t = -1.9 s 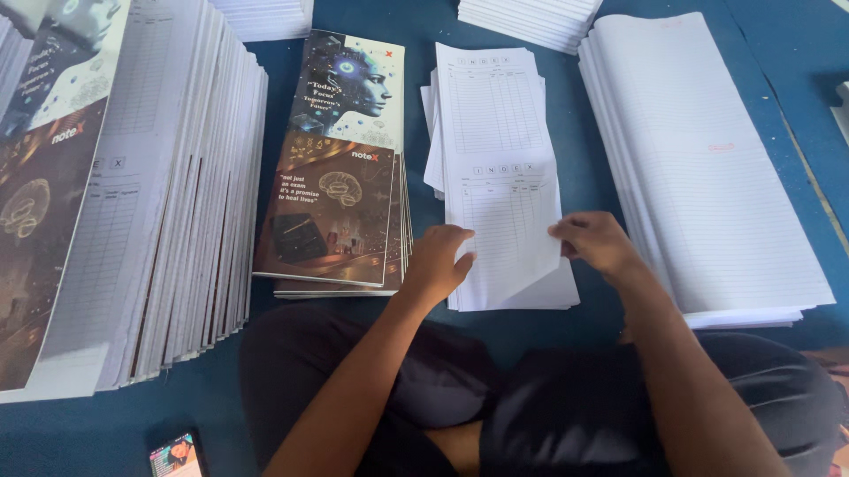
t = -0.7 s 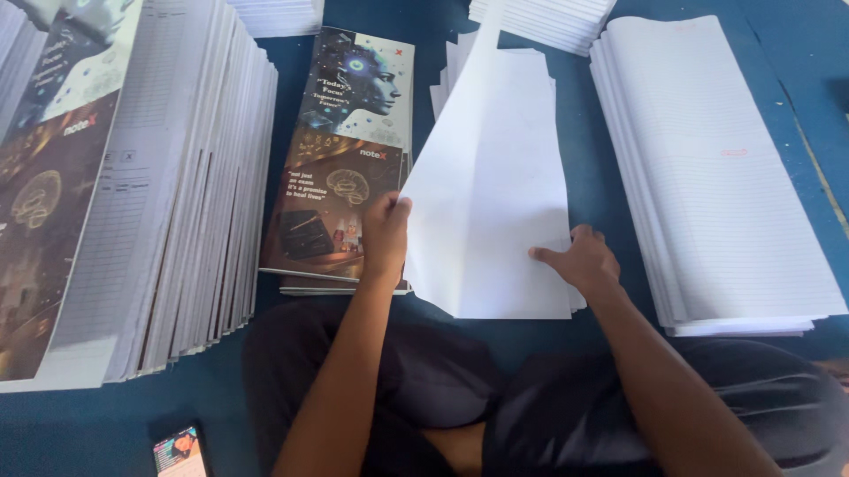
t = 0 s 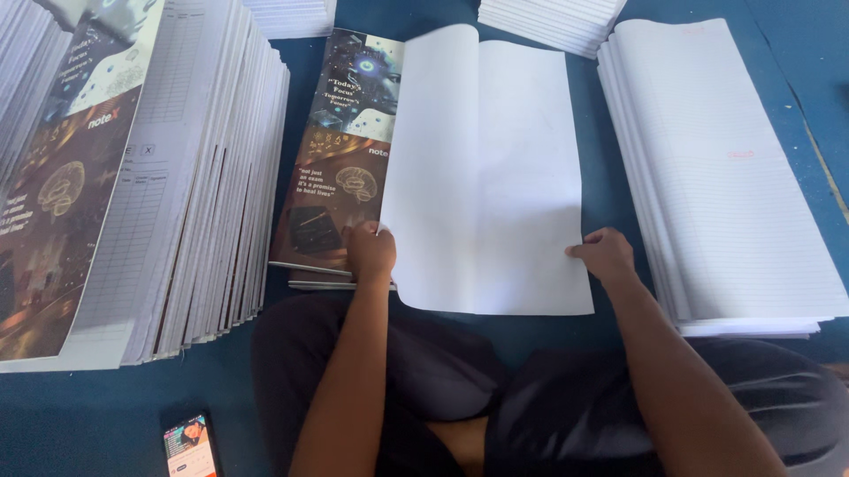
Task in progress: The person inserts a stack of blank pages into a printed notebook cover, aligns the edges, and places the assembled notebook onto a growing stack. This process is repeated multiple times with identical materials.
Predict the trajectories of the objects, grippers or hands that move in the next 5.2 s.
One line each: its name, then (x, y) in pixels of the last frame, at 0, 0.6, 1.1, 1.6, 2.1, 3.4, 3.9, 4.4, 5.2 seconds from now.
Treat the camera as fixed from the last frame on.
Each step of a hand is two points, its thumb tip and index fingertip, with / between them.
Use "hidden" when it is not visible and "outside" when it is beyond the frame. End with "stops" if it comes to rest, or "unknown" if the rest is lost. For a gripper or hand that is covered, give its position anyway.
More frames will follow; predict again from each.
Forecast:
folded white index sheet: (483, 179) (503, 182) (507, 181) (516, 177) stops
folded bundle of lined pages: (724, 162) (724, 162) (724, 162) (724, 162) (724, 162) (708, 163) (678, 165) (678, 166) (667, 164)
left hand: (383, 227)/(384, 228) (407, 233)/(401, 230) (414, 223)/(396, 205) (504, 218)/(505, 207) (674, 225)/(677, 229) (665, 198)/(655, 208) (616, 192)/(611, 204) (607, 199)/(590, 200) (585, 214)/(578, 214)
right hand: (568, 253)/(589, 244) (611, 240)/(618, 235) (609, 226)/(624, 213) (673, 228)/(693, 210) (699, 209)/(697, 213) (715, 205)/(720, 200) (709, 185)/(740, 202) (709, 180)/(712, 189) (699, 179)/(706, 177)

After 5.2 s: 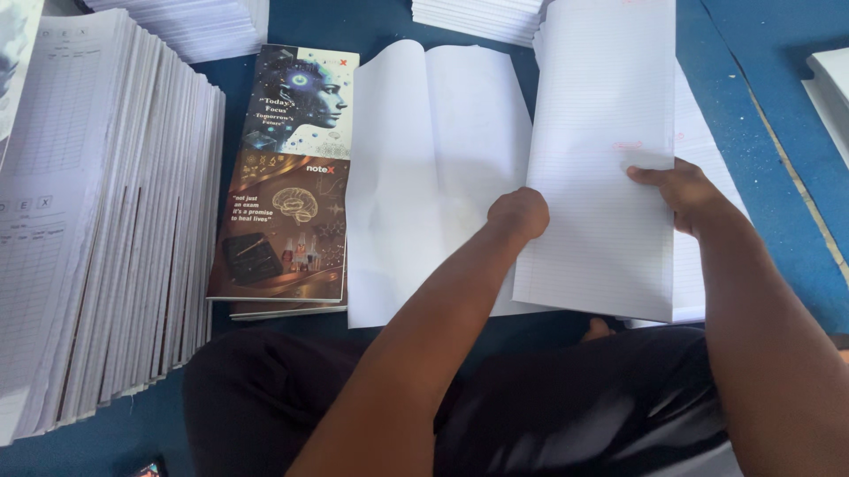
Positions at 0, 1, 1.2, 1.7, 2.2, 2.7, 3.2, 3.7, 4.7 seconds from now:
folded white index sheet: (438, 183) (434, 188) (421, 185) (404, 182) (407, 178) (404, 172) (436, 175) (457, 175) (446, 176)
folded bundle of lined pages: (601, 156) (567, 137) (530, 134) (499, 144) (496, 151) (492, 156) (499, 134) hidden hidden
left hand: (532, 211)/(527, 211) (362, 229)/(358, 248) (367, 227)/(349, 233) (386, 219)/(372, 216) (388, 199)/(375, 196) (360, 176)/(392, 177) (443, 189)/(467, 190) (431, 203)/(430, 190) (394, 171)/(412, 175)
right hand: (628, 170)/(640, 166) (598, 149)/(605, 128) (557, 145)/(565, 123) (522, 153)/(533, 131) (514, 155)/(533, 142) (501, 161)/(518, 147) (498, 174)/(514, 160) (500, 169)/(502, 180) (494, 176)/(490, 168)

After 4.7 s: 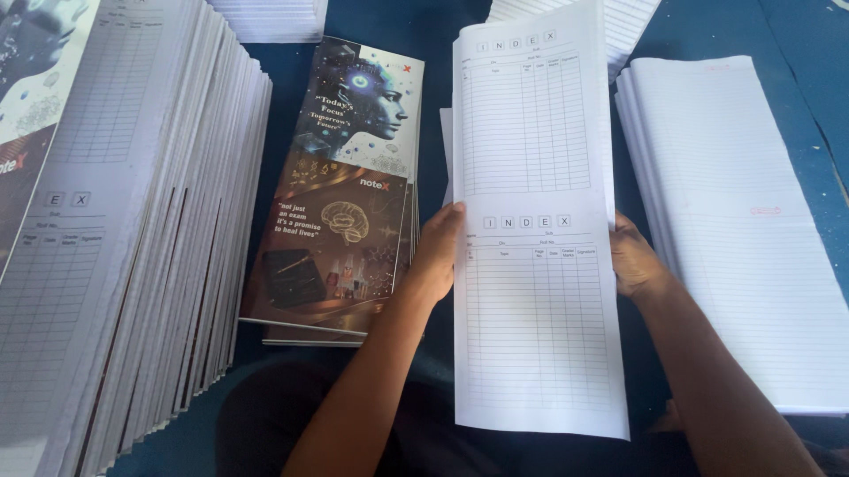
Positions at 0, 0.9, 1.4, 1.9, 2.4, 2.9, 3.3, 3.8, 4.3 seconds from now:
folded white index sheet: (536, 225) (538, 223) (538, 223) (539, 223) (536, 219) (547, 214) (558, 220) (541, 220) (551, 218)
left hand: (464, 205)/(477, 207) (463, 205)/(484, 207) (463, 205)/(482, 208) (466, 207)/(485, 212) (476, 212)/(486, 207) (473, 204)/(492, 201) (485, 207)/(502, 204) (486, 206)/(494, 209) (503, 255)/(504, 259)
right hand: (576, 224)/(567, 213) (575, 226)/(568, 215) (574, 223)/(567, 216) (568, 219)/(571, 215) (565, 222)/(568, 206) (650, 181)/(591, 171) (680, 179)/(603, 165) (567, 211)/(574, 200) (578, 207)/(586, 200)

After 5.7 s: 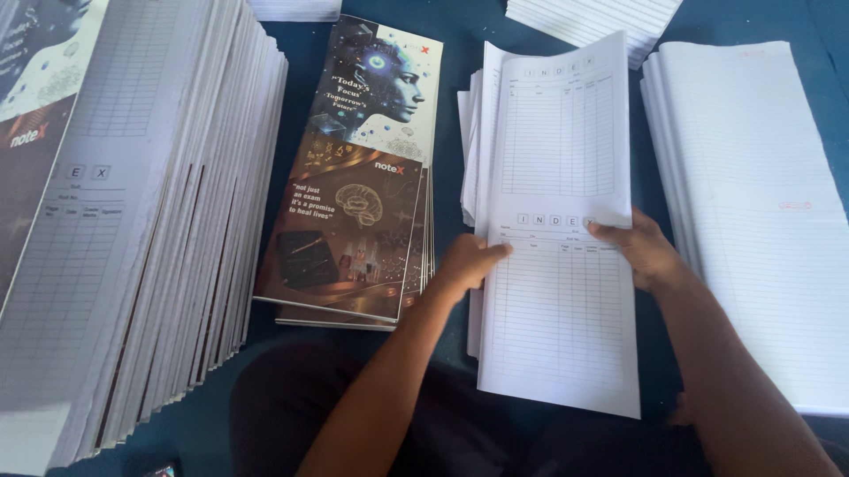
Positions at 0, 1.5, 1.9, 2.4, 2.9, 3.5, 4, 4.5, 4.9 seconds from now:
folded white index sheet: (557, 225) (570, 228) (570, 229) (569, 227) (571, 223) (667, 203) (632, 197) (615, 174) (639, 147)
printed noteX notebook cover: (358, 156) (361, 169) (367, 169) (362, 162) (343, 161) (480, 183) (501, 195) (519, 199) (547, 214)
left hand: (509, 246)/(502, 257) (420, 237)/(412, 218) (427, 256)/(420, 206) (422, 246)/(408, 188) (410, 219)/(367, 146) (520, 256)/(509, 195) (567, 273)/(544, 210) (576, 310)/(566, 236) (631, 334)/(607, 254)
right hand: (585, 224)/(596, 205) (595, 231)/(604, 210) (594, 231)/(602, 209) (595, 231)/(603, 210) (598, 224)/(606, 200) (701, 211)/(720, 179) (656, 200)/(661, 177) (598, 198)/(601, 180) (596, 207)/(596, 183)

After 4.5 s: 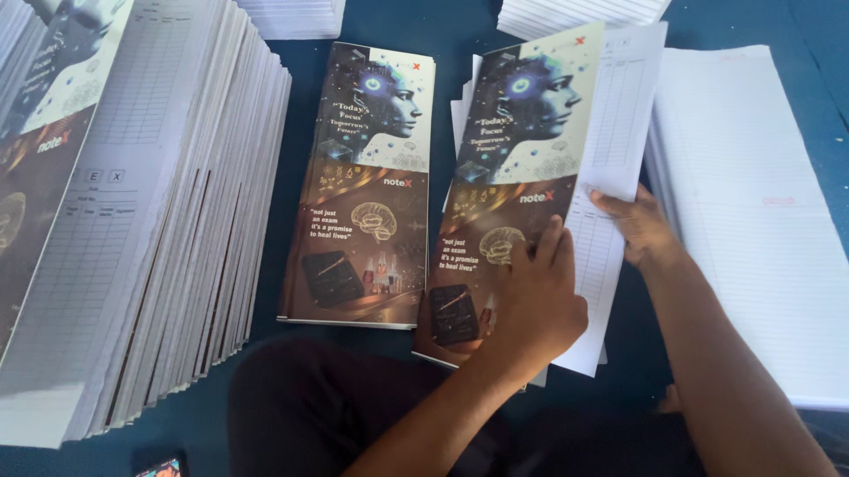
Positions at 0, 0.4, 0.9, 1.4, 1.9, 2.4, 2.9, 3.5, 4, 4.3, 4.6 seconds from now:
folded white index sheet: (608, 172) (630, 145) hidden hidden hidden hidden hidden hidden hidden hidden hidden
printed noteX notebook cover: (512, 196) (540, 210) (549, 218) (564, 211) (564, 209) (565, 207) (565, 207) (565, 205) (566, 205) (567, 205) (571, 198)
left hand: (568, 300)/(558, 229) (621, 321)/(597, 246) (479, 217)/(472, 191) (487, 220)/(482, 188) (487, 220)/(479, 189) (488, 220)/(478, 190) (486, 220)/(479, 190) (487, 217)/(478, 188) (486, 215)/(480, 183) (487, 217)/(478, 185) (496, 224)/(483, 182)
right hand: (591, 196)/(594, 178) (590, 205)/(590, 182) (601, 213)/(600, 187) (618, 208)/(609, 192) (618, 217)/(614, 198) (619, 217)/(612, 200) (619, 220)/(613, 197) (618, 216)/(611, 196) (621, 220)/(616, 203) (624, 225)/(625, 206) (625, 234)/(634, 208)

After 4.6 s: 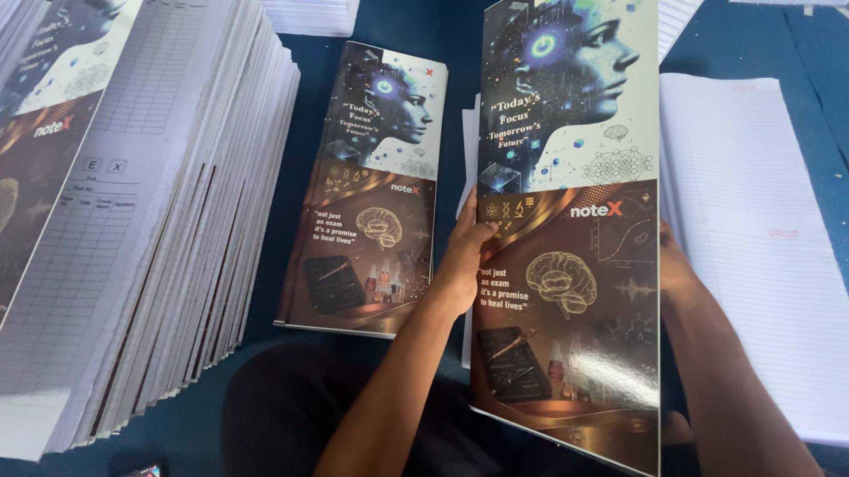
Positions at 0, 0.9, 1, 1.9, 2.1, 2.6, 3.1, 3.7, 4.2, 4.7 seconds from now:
printed noteX notebook cover: (568, 205) (562, 211) (558, 212) (548, 229) (542, 233) (545, 225) (511, 175) (314, 98) (28, 63) (36, 128)
left hand: (494, 229)/(482, 186) (506, 229)/(487, 188) (506, 228)/(489, 185) (497, 261)/(479, 234) (499, 280)/(494, 257) (492, 271)/(488, 238) (442, 229)/(444, 190) (214, 169)/(217, 147) outside outside
right hand: (619, 243)/(629, 218) (607, 228)/(606, 203) (605, 225)/(604, 201) (585, 230)/(584, 223) (575, 233)/(578, 231) (584, 223)/(580, 219) (577, 180)/(563, 173) (414, 84)/(407, 88) (109, 46)/(124, 37) (100, 132)/(111, 116)

